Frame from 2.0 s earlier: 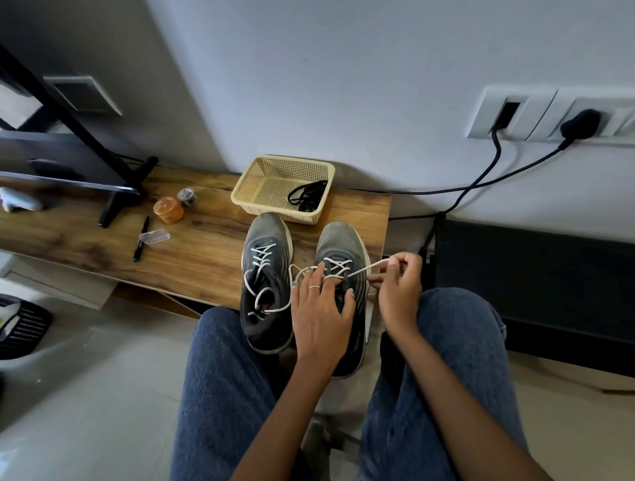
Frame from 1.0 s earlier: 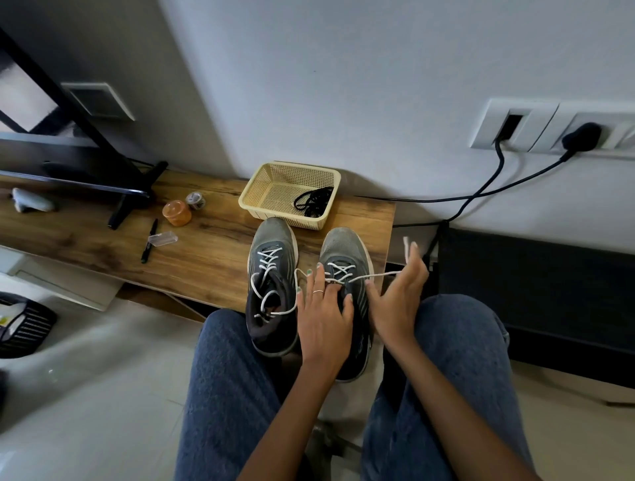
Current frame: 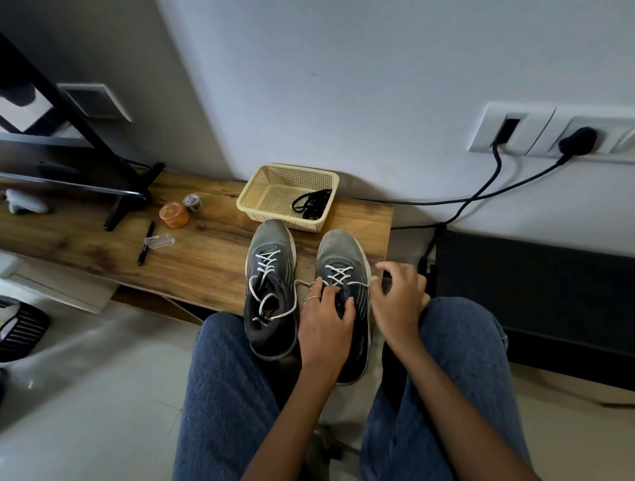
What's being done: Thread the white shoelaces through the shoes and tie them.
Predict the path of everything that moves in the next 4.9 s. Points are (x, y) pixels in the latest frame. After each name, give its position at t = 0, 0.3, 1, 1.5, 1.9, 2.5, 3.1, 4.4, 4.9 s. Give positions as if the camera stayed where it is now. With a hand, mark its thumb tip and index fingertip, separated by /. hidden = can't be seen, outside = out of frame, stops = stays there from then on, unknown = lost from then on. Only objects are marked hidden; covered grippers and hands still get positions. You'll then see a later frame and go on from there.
white shoelace: (340, 276) (334, 273) (342, 276) (345, 278) (342, 279) (330, 284) (332, 279) (341, 278) (342, 277)
left hand: (350, 297)/(338, 287) (351, 300)/(337, 283) (325, 301)/(323, 282) (327, 301)/(322, 291) (332, 313)/(329, 305) (331, 309)/(328, 303) (319, 293)/(320, 289) (317, 297)/(326, 304) (318, 295)/(327, 301)
right hand: (377, 277)/(376, 268) (338, 275)/(338, 273) (368, 282)/(365, 289) (388, 289)/(384, 293) (392, 267)/(385, 263) (406, 210)/(386, 199) (358, 265)/(354, 256) (331, 292)/(328, 293) (328, 293)/(329, 296)

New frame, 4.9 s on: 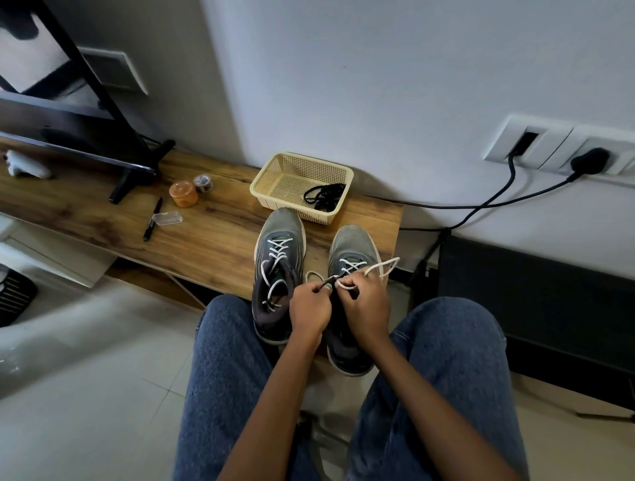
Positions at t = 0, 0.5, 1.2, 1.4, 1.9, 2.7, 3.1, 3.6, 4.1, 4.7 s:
left hand: (328, 285)/(337, 292) (326, 284)/(333, 288) (322, 284)/(330, 296) (326, 282)/(331, 279) (329, 279)/(333, 282) (314, 274)/(314, 275) (251, 264)/(251, 263) (329, 277)/(333, 266) (321, 275)/(317, 279) (324, 261)/(317, 266)
right hand: (339, 284)/(340, 287) (342, 287)/(342, 292) (341, 287)/(340, 287) (347, 284)/(340, 288) (351, 283)/(345, 287) (369, 298)/(371, 263) (368, 298)/(376, 260) (369, 299)/(375, 265) (373, 296)/(374, 271) (373, 299)/(369, 272)

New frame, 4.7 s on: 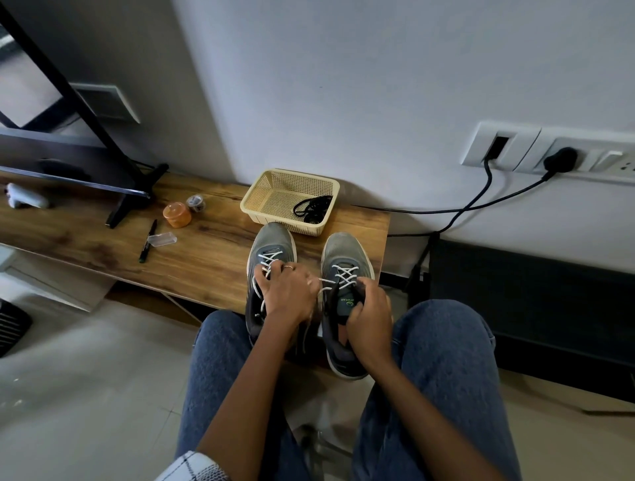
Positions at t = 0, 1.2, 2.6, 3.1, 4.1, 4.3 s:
left hand: (312, 272)/(307, 276) (308, 221)/(323, 224) (355, 282)/(353, 279) (351, 287)/(348, 278) (351, 282)/(353, 273) (349, 282)/(352, 269)
right hand: (362, 306)/(357, 280) (357, 299)/(356, 291) (360, 296)/(361, 295) stops

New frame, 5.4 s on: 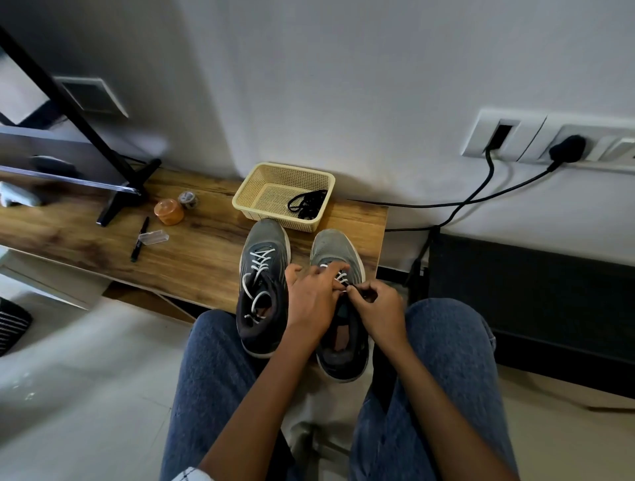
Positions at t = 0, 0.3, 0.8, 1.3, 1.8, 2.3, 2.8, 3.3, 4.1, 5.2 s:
left hand: (343, 282)/(346, 260) (342, 281)/(340, 274) (345, 279)/(346, 280) (344, 282)/(344, 269) (350, 280)/(338, 279) (350, 289)/(347, 283) (335, 292)/(333, 291) (341, 295)/(341, 292) (340, 292)/(340, 292) (336, 301)/(332, 279)
right hand: (350, 286)/(350, 292) (350, 290)/(349, 292) (352, 291)/(349, 292) (351, 291)/(350, 292) (351, 293)/(352, 278) (351, 290)/(350, 292) (352, 288)/(349, 290) (355, 288)/(350, 290) (352, 288)/(347, 290) (417, 267)/(413, 263)

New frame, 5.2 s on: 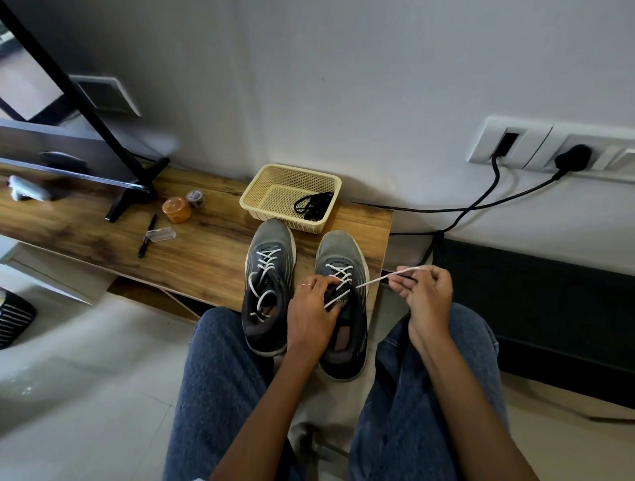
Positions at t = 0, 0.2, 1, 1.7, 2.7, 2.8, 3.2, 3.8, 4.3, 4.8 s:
white shoelace: (345, 281) (344, 279) (336, 274) (333, 278) (334, 277) (333, 278) (328, 275) (332, 279) stops
left hand: (341, 302)/(337, 280) (337, 302)/(326, 272) (329, 294)/(327, 280) (317, 296)/(320, 278) (320, 298)/(314, 274) (322, 298)/(314, 273) (317, 297)/(315, 272) (320, 296)/(315, 272) (329, 291)/(321, 276) (309, 284)/(314, 287)
right hand: (422, 270)/(418, 266) (465, 259)/(465, 253) (334, 282)/(336, 279) (336, 265)/(336, 269) (342, 265)/(339, 266) (341, 268)/(336, 271) (333, 277)/(335, 284) (339, 274)/(337, 278) (340, 272)/(339, 276) (353, 282)/(357, 290)

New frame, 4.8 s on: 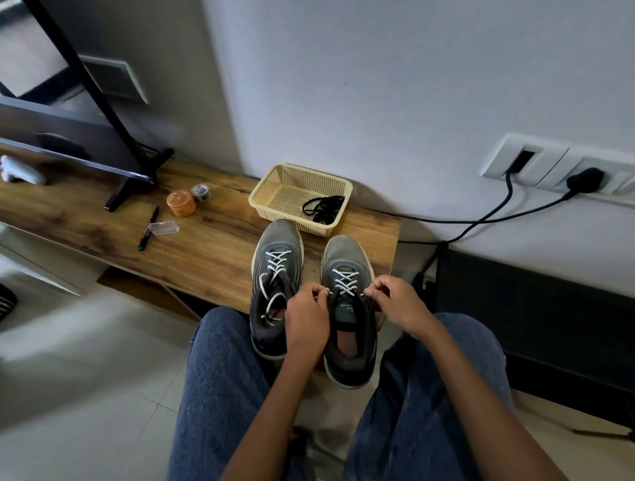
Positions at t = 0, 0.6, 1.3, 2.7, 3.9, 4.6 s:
white shoelace: (345, 283) (348, 284) (352, 279) (367, 291) (350, 299) (350, 298)
left hand: (321, 289)/(326, 292) (328, 293)/(331, 297) (332, 283)/(333, 289) (380, 283)/(394, 272) (351, 335)/(353, 334) (349, 339)/(347, 340)
right hand: (365, 289)/(368, 297) (370, 293)/(375, 302) (372, 288)/(370, 296) (366, 285)/(362, 271) (357, 318)/(355, 319) (360, 331)/(353, 332)

